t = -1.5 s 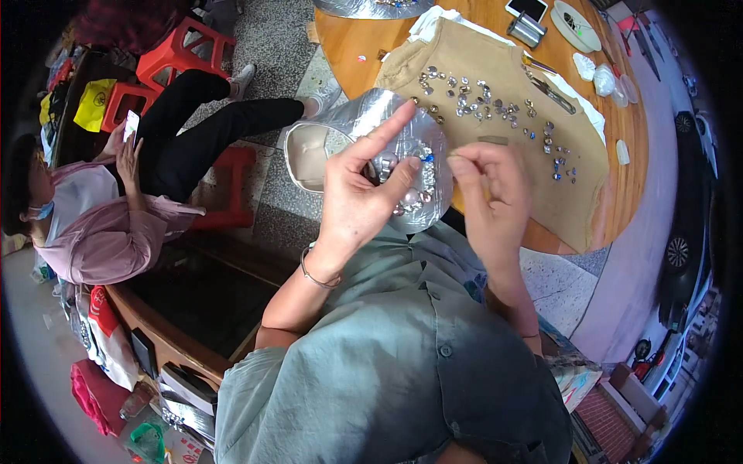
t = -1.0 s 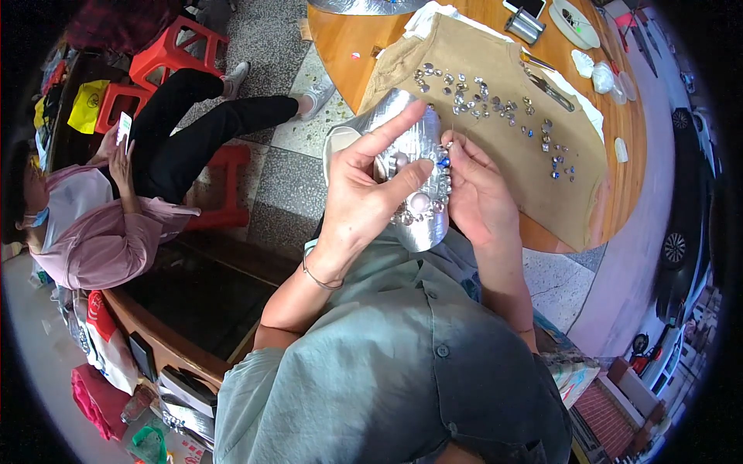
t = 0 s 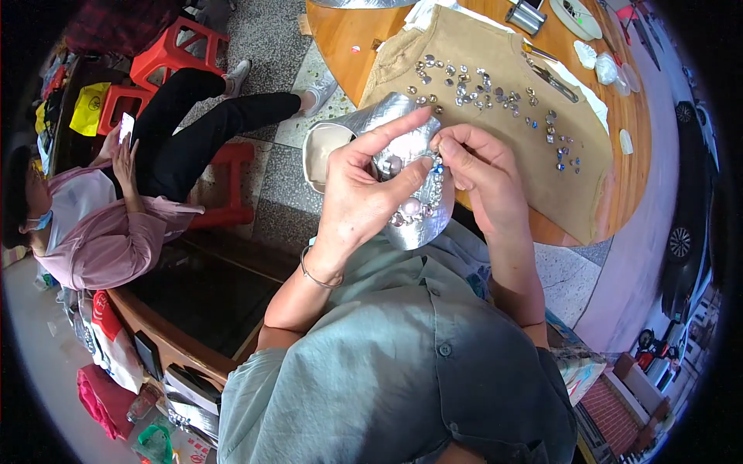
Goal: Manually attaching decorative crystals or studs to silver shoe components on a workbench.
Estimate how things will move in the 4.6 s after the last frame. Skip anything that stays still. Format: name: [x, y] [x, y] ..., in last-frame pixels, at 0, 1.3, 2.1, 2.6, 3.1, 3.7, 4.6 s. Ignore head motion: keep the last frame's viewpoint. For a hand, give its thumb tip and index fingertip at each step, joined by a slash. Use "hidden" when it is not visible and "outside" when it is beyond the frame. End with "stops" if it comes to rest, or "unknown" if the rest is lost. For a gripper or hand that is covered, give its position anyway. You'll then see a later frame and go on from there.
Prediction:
silver shoe upper with crystals: [402, 168] [409, 168] [414, 163] [415, 161] [416, 160] [421, 160] [399, 147]
sewing needle with thread: [438, 147] hidden [424, 141] [426, 138] hidden hidden hidden
left hand: [429, 162]/[426, 115] [383, 123]/[397, 122] [393, 130]/[398, 122] [402, 135]/[410, 130] [401, 134]/[405, 124] [406, 142]/[410, 140] [412, 150]/[406, 114]
right hand: [449, 141]/[435, 139] [441, 148]/[436, 133] [440, 146]/[436, 142] [443, 143]/[436, 138] [444, 142]/[437, 138] [446, 139]/[439, 135] [517, 120]/[515, 99]

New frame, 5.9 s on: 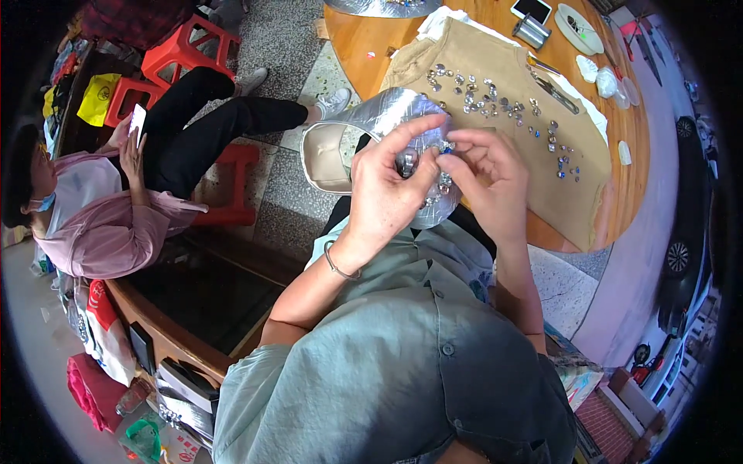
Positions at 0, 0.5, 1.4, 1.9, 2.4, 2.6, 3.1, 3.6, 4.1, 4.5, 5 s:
silver shoe upper with crystals: [395, 145] [372, 158] [414, 198] [411, 204] [406, 205] [408, 206] [408, 205] [411, 202] [409, 197] [407, 198] [426, 162]
left hand: [434, 152]/[439, 122] [426, 169]/[423, 160] [419, 179]/[417, 167] [409, 175]/[414, 171] [407, 175]/[413, 174] [403, 171]/[412, 176] [408, 176]/[415, 178] [399, 177]/[410, 192] [421, 201]/[421, 169] [418, 206]/[419, 148] [424, 182]/[428, 139]
right hand: [460, 153]/[459, 132] [451, 169]/[443, 155] [441, 185]/[442, 176] [427, 193]/[434, 183] [424, 197]/[435, 188] [426, 195]/[438, 187] [428, 195]/[440, 188] [435, 197]/[440, 185] [437, 195]/[441, 183] [443, 195]/[445, 186] [474, 133]/[465, 123]

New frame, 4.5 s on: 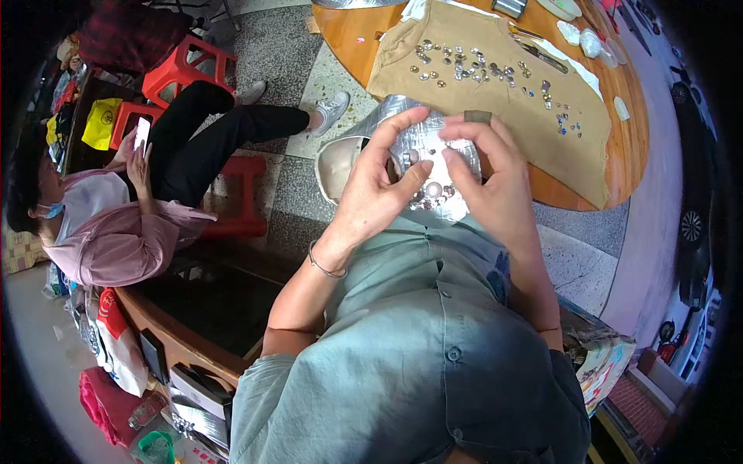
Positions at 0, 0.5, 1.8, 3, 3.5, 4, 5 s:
silver shoe upper with crystals: [416, 160] [429, 128] [441, 107] [456, 111] [447, 114] [450, 106] [442, 116]
left hand: [428, 169]/[420, 112] [430, 147]/[428, 106] [446, 73]/[444, 72] [450, 77]/[446, 70] [435, 63]/[434, 63] [440, 61]/[436, 57] [437, 74]/[431, 81]
right hand: [450, 152]/[450, 140] [470, 94]/[461, 88] [458, 64]/[451, 62] [458, 68]/[453, 62] [452, 85]/[455, 78] [454, 76]/[461, 69] [455, 80]/[459, 71]

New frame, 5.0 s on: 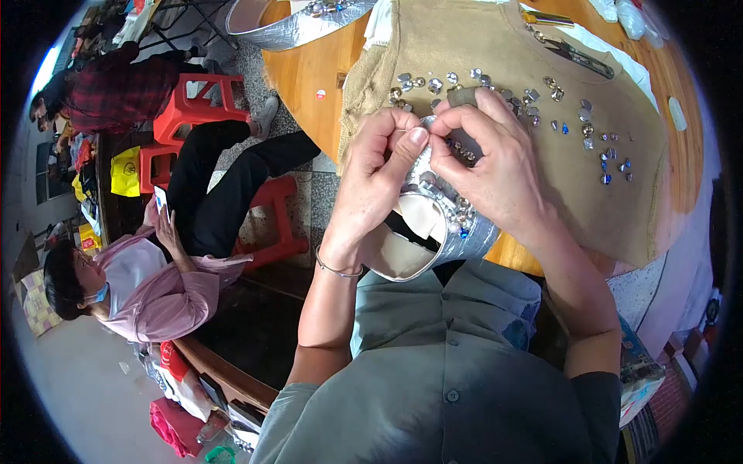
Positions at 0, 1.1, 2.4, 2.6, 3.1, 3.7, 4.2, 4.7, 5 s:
silver shoe upper with crystals: [432, 197] [396, 207] [370, 268] [370, 295] [337, 323] [312, 316] [337, 287] [399, 185] [491, 77]
left hand: [422, 131]/[418, 138] [347, 193]/[317, 171] [364, 274]/[303, 196] [325, 305]/[275, 221] [321, 321]/[270, 244] [295, 314]/[233, 244] [313, 276]/[276, 218] [403, 153]/[393, 92] [508, 16]/outside
right hand: [447, 137]/[450, 127] [428, 168]/[431, 159] [430, 237]/[423, 211] [413, 250]/[386, 210] [514, 207]/[492, 213] [680, 206]/[671, 188] [667, 213]/[662, 197] [672, 73]/[663, 62] unknown

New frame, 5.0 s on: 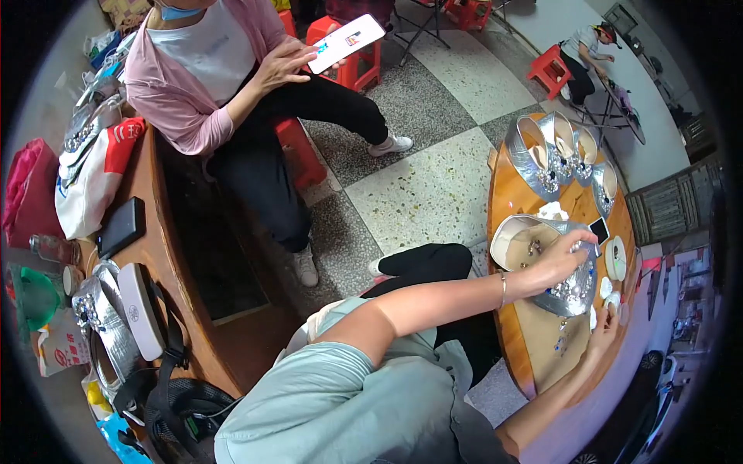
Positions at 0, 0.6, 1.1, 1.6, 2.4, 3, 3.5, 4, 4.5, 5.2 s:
silver shoe upper with crystals: [553, 264] [543, 260] [512, 285] [507, 289] [492, 288] [405, 210] [391, 215] [371, 209] [361, 205] [490, 266]
sewing needle with thread: hidden hidden [591, 269] [594, 277] [542, 331] [430, 212] [455, 255] [432, 246] [442, 304] hidden
left hand: [585, 253]/[594, 240] [566, 248]/[578, 234] [530, 271]/[541, 261] [529, 287]/[539, 264] [498, 270]/[509, 243] [385, 156]/[395, 146] [372, 178]/[372, 157] [363, 177]/[364, 160] [358, 164]/[361, 147] [504, 277]/[514, 227]
right hand: [608, 310]/[615, 303] [627, 303]/[635, 291] [581, 295]/[591, 281] [592, 315]/[602, 296] [554, 335]/[548, 333] [593, 286]/[586, 273] [594, 375]/[593, 374] [611, 450]/[612, 453] outside [553, 316]/[547, 308]

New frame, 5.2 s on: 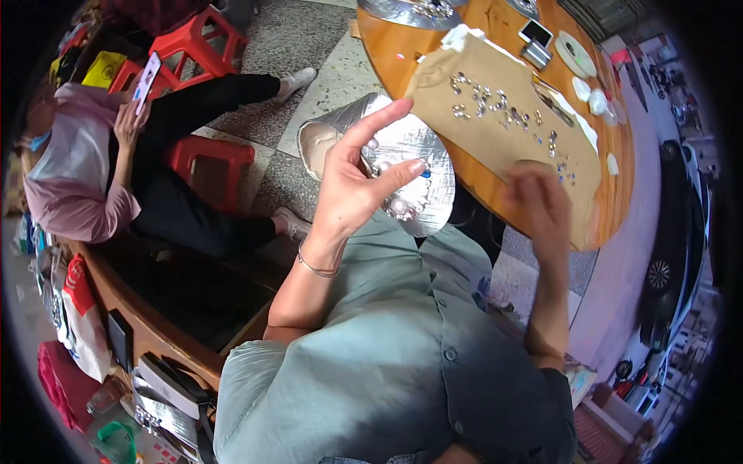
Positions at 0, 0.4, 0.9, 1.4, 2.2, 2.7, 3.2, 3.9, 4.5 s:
silver shoe upper with crystals: [397, 165] [408, 181] [420, 190] [426, 200] [429, 207] [391, 178] [240, 152] [333, 177] [344, 180]
sewing needle with thread: hidden hidden hidden hidden hidden hidden [438, 231] [483, 153] [500, 133]
left hand: [421, 168]/[403, 105] [429, 185]/[413, 112] [434, 189]/[425, 121] [443, 192]/[439, 132] [448, 199]/[449, 140] [427, 191]/[426, 143] [259, 137]/[256, 120] [330, 163]/[329, 142] [338, 161]/[339, 142]
right hand: [526, 176]/[514, 170] [444, 182]/[429, 168] [448, 190]/[435, 175] [448, 188]/[440, 180] [454, 194]/[444, 186] [447, 186]/[442, 176] [626, 345]/[626, 341] [506, 170]/[504, 160] [509, 146]/[509, 137]

